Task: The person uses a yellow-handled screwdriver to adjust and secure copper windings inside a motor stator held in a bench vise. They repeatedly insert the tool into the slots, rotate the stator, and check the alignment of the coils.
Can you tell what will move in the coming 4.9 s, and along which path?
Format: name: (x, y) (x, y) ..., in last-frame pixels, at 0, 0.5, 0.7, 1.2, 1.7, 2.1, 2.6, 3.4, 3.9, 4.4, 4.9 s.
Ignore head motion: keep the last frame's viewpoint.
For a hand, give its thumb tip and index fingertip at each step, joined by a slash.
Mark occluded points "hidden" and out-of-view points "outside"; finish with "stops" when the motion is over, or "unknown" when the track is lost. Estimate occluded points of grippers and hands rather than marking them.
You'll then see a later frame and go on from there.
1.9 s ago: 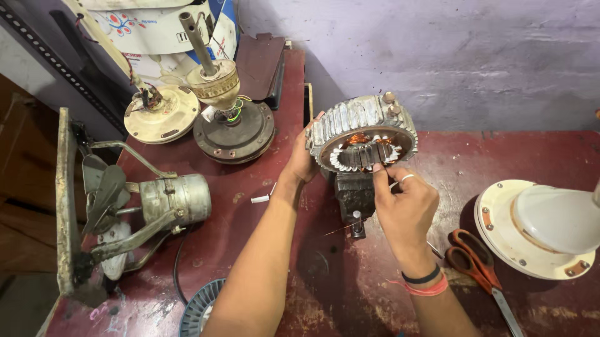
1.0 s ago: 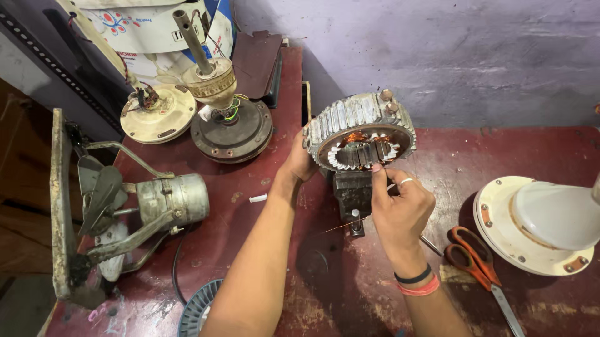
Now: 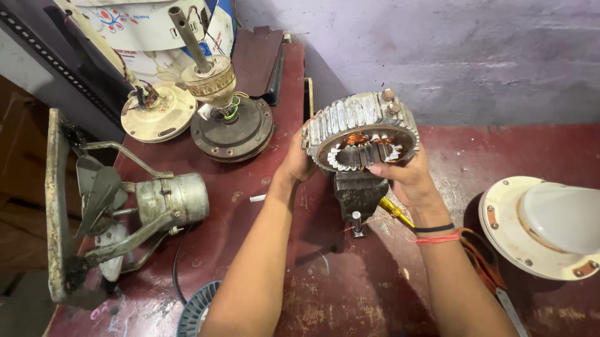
blue wire spool: (197, 312) (197, 312) (197, 312) (197, 312) (197, 312) (197, 312) (241, 319) (246, 270) stops
left hand: (314, 119)/(335, 115) (312, 119)/(333, 114) (311, 120)/(332, 115) (311, 118)/(332, 116) (290, 137)/(302, 119) (287, 154)/(292, 144) outside/(240, 291) (395, 234)/(372, 209) (426, 231)/(412, 238) outside/(389, 328) (381, 266)/(365, 246)
right hand: (374, 170)/(380, 129) (378, 173)/(380, 127) (376, 171)/(381, 123) (376, 174)/(386, 119) (380, 178)/(379, 134) (378, 174)/(379, 130) (380, 172)/(379, 133) (381, 174)/(378, 132) (383, 172)/(380, 134) (384, 174)/(380, 137) (385, 177)/(380, 135)

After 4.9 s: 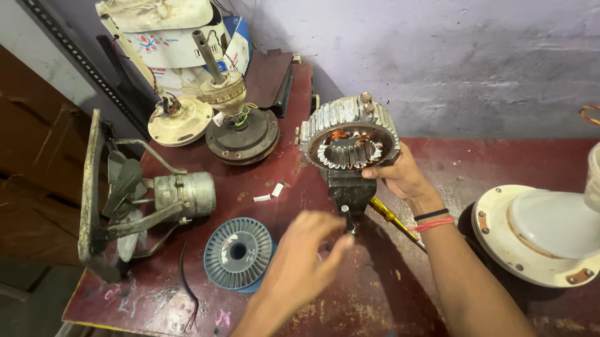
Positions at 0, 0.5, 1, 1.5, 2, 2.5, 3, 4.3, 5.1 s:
thin copper wire strand: hidden hidden hidden hidden (342, 168) (365, 195) (370, 204) (360, 171) (355, 157)
left hand: (348, 243)/(338, 229) (375, 184)/(358, 176) (373, 196)/(370, 196) outside (333, 180)/(338, 165) (346, 202)/(366, 177) (349, 202)/(366, 176) (324, 189)/(330, 176) (317, 113)/(337, 120)
right hand: (364, 174)/(362, 138) (363, 166)/(363, 138) (366, 168)/(363, 137) (364, 170)/(362, 138) (375, 177)/(373, 140) (366, 196)/(370, 200) (372, 211)/(375, 203) (361, 171)/(363, 164) (351, 153)/(355, 148)

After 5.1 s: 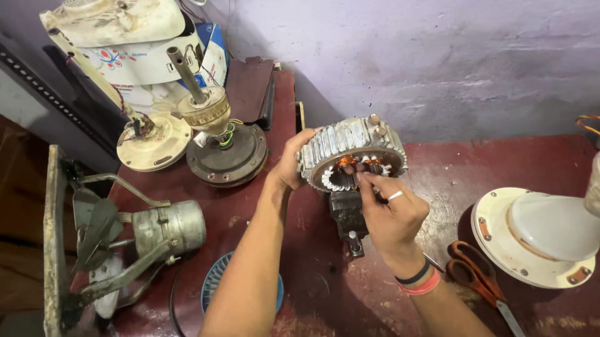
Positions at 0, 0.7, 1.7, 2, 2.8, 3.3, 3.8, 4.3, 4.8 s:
thin copper wire strand: (358, 172) (371, 199) (376, 192) (372, 187) (369, 189) (374, 190) (378, 196) hidden hidden
left hand: (314, 127)/(336, 134) (316, 133)/(335, 142) (314, 138)/(328, 142) (311, 135)/(328, 137) (311, 139)/(327, 141) (311, 140)/(327, 140) (312, 140)/(326, 143) stops
right hand: (362, 175)/(368, 170) (372, 204)/(381, 195) (378, 195)/(382, 193) (374, 188)/(377, 193) (370, 189)/(374, 195) (375, 191)/(378, 199) (381, 199)/(382, 207) (358, 185)/(378, 136) (364, 192)/(366, 153)

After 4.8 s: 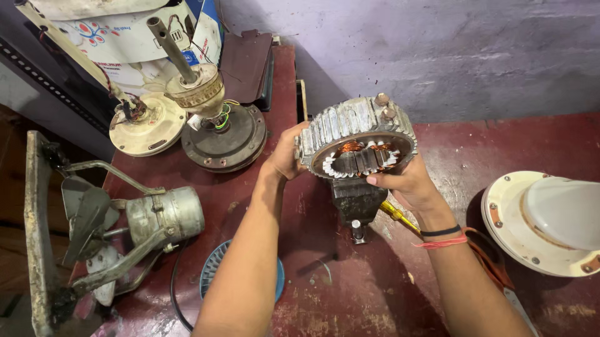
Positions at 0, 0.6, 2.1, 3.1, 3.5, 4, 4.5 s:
left hand: (310, 124)/(326, 128) (307, 122)/(325, 126) (404, 217)/(378, 205) (399, 205)/(390, 206) (411, 247)/(408, 244) (407, 274)/(402, 272) (369, 213)/(364, 191)
right hand: (369, 180)/(372, 138) (372, 179)/(374, 133) (380, 184)/(385, 127) (391, 190)/(381, 145) (390, 190)/(377, 145) (372, 183)/(371, 149) (374, 183)/(372, 145)

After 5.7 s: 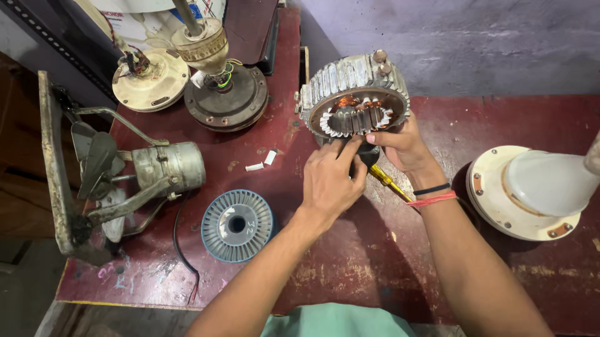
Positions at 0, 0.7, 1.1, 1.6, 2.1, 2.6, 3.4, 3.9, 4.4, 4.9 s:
left hand: (357, 158)/(359, 137) (355, 160)/(363, 136) (357, 163)/(364, 136) (358, 167)/(364, 135) (357, 159)/(355, 128) (354, 160)/(357, 129) (366, 152)/(351, 114) (364, 136)/(364, 112) (368, 135)/(369, 123) (368, 139)/(368, 120)
right hand: (368, 138)/(367, 104) (368, 136)/(368, 105) (368, 134)/(370, 100) (370, 132)/(374, 89) (368, 134)/(374, 86) (368, 136)/(381, 79) (377, 136)/(432, 69) (376, 132)/(398, 79) (382, 131)/(400, 81) (393, 184)/(396, 169)

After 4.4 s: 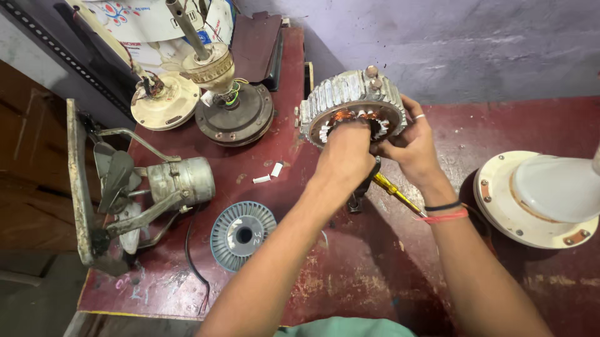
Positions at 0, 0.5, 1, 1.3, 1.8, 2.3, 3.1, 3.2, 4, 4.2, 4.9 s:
yellow-handled screwdriver: (397, 193) (389, 189) (512, 210) (435, 245) (400, 223) (397, 217) (396, 211) (394, 211) (388, 211) (382, 207) (368, 197)
left hand: (364, 151)/(364, 139) (365, 154)/(363, 136) (331, 165)/(282, 138) (350, 160)/(325, 110) (356, 156)/(345, 119) (353, 156)/(346, 122) (353, 155)/(346, 124) stops
right hand: (377, 147)/(393, 99) (394, 197)/(397, 182) (467, 191)/(486, 185) (417, 220)/(427, 213) (392, 205)/(397, 202) (393, 203)/(399, 201) (391, 202)/(399, 201) (390, 205)/(398, 204) (384, 203)/(392, 204) (379, 200)/(384, 204) (371, 185)/(370, 188)

